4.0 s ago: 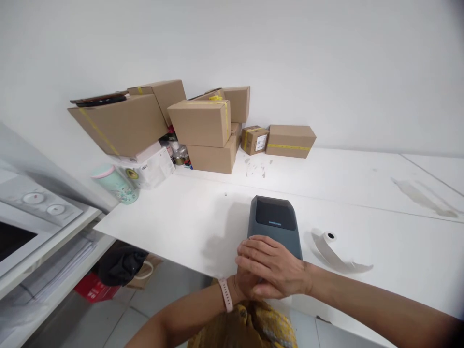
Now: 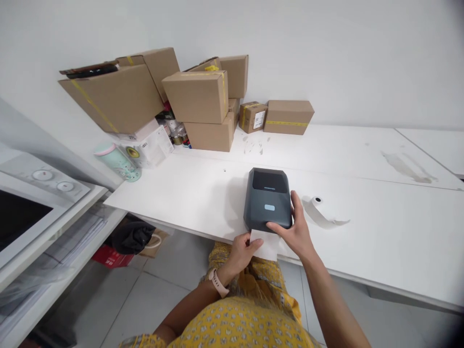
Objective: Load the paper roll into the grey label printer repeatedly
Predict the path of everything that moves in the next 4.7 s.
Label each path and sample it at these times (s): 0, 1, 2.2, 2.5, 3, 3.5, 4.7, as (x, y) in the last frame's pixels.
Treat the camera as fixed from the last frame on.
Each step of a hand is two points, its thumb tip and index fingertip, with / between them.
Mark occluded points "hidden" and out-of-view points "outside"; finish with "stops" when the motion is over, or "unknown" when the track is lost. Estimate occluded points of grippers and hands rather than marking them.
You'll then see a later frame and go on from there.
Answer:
grey label printer: (268, 201) (273, 194) (271, 179) stops
wide white label roll: hidden (267, 199) (263, 193) (284, 192) (298, 187) stops
left hand: (262, 240)/(257, 246) (241, 201)/(242, 188) (248, 196)/(248, 193) stops
right hand: (267, 223)/(291, 193) (302, 196)/(306, 173) (260, 203)/(253, 185) (285, 202)/(270, 176) (294, 192)/(296, 175) (318, 208)/(311, 199) (260, 199)/(257, 196)

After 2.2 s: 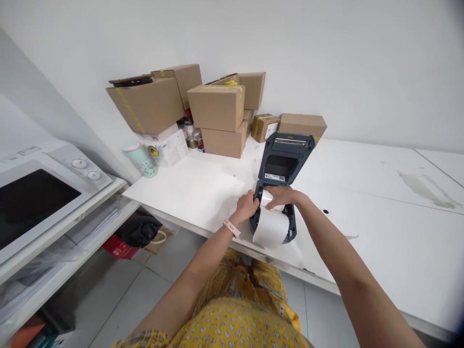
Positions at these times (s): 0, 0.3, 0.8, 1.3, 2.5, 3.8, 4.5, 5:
wide white label roll: (270, 198) (291, 196) (306, 195) stops
narrow white paper roll: (326, 213) (326, 213) (326, 213) (326, 214) hidden (271, 204) stops
left hand: (256, 200)/(256, 197) (256, 199)/(256, 197) (256, 198)/(256, 197) (257, 199)/(257, 198) (257, 199)/(257, 197) (259, 199)/(256, 196) (263, 204)/(257, 196) (270, 232)/(253, 209)
right hand: (267, 207)/(262, 190) (292, 206)/(279, 181) (301, 200)/(305, 185) (325, 218)/(319, 210) (267, 204)/(265, 201) (269, 239)/(259, 227) (269, 241)/(259, 229) (324, 152)/(329, 141)

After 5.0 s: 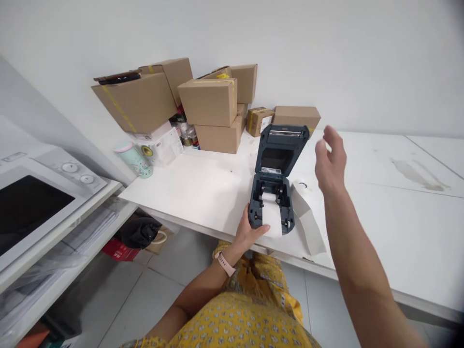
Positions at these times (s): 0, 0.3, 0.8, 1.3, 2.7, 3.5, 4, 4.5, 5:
grey label printer: (275, 181) (276, 181) (276, 179) (277, 179) (275, 179) (276, 179) (276, 179) (275, 179) (273, 196)
left hand: (269, 225)/(251, 203) (268, 227)/(252, 199) (274, 226)/(281, 214) (268, 214)/(278, 218) (264, 228)/(277, 217) (262, 225)/(276, 219) (262, 226)/(277, 218) (270, 235)/(273, 236) (270, 238)/(273, 238)
right hand: (319, 142)/(324, 130) (295, 129)/(295, 121) (296, 132)/(296, 124) (297, 130)/(296, 123) (279, 189)/(277, 177) (279, 189)/(278, 178) (277, 189)/(278, 178) (314, 112)/(306, 112) (291, 213)/(284, 200)

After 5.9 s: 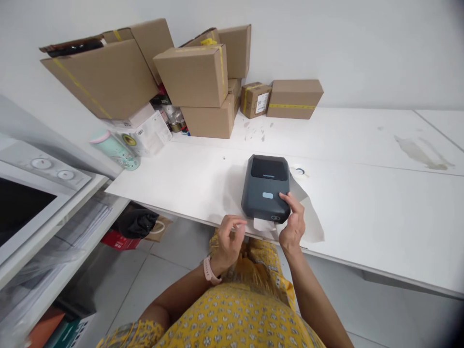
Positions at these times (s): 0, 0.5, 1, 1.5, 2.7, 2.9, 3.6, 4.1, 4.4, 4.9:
grey label printer: (266, 189) (266, 190) (266, 185) (269, 188) (270, 166) (271, 166) (270, 167) (270, 167) (271, 166) (270, 160)
wide white label roll: (299, 177) (299, 177) (299, 177) (299, 177) (299, 177) (299, 177) (299, 177) (298, 176) (312, 173) (261, 180)
narrow white paper roll: hidden hidden hidden hidden (264, 189) (303, 170) (324, 197) stops
left hand: (244, 222)/(249, 220) (271, 226)/(260, 240) (232, 207)/(236, 203) (239, 193)/(241, 177) (249, 187)/(245, 165) stops
right hand: (294, 215)/(283, 197) (290, 212)/(279, 198) (264, 202)/(266, 199) (289, 210)/(301, 186) (261, 189)/(255, 185) (297, 181)/(291, 166) (320, 205)/(328, 187) (296, 184)/(297, 165) (306, 178)/(317, 162) (262, 188)/(258, 170)

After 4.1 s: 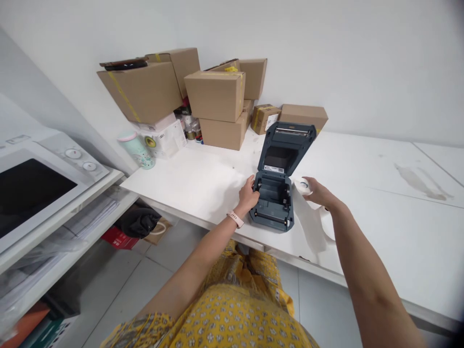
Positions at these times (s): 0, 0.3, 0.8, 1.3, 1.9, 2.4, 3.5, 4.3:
grey label printer: (277, 178) (277, 177) (278, 171) (276, 176) (274, 177) (276, 182) (272, 187) (274, 193)
wide white label roll: (303, 188) (316, 186) (269, 187) (266, 189) (270, 193) (270, 193) (270, 193) hidden
left hand: (256, 194)/(254, 175) (256, 194)/(254, 176) (256, 194)/(256, 174) (256, 193)/(256, 175) (255, 192)/(256, 172) (288, 236)/(283, 206) (294, 239)/(279, 211) (271, 249)/(276, 244)
right hand: (299, 196)/(301, 179) (310, 190)/(320, 178) (269, 195)/(266, 179) (262, 198)/(260, 184) (296, 114)/(291, 121) (298, 144)/(291, 136) (285, 195)/(285, 176) (278, 220)/(276, 203)

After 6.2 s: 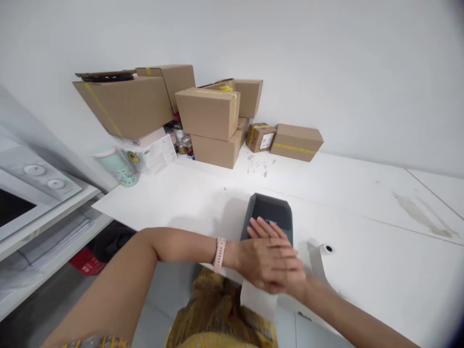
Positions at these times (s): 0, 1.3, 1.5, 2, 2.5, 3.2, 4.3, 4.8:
grey label printer: (269, 220) (267, 232) (268, 236) (268, 237) (274, 218) (275, 204) (272, 208) hidden
wide white label roll: (265, 239) (265, 239) (265, 239) (265, 239) (265, 239) (264, 229) (302, 227) (302, 227)
left hand: (286, 288)/(301, 274) (233, 249)/(234, 244) (244, 244)/(242, 228) (249, 250)/(243, 228) (248, 213)/(245, 196) (249, 224)/(248, 220) (247, 223)/(247, 220) unknown

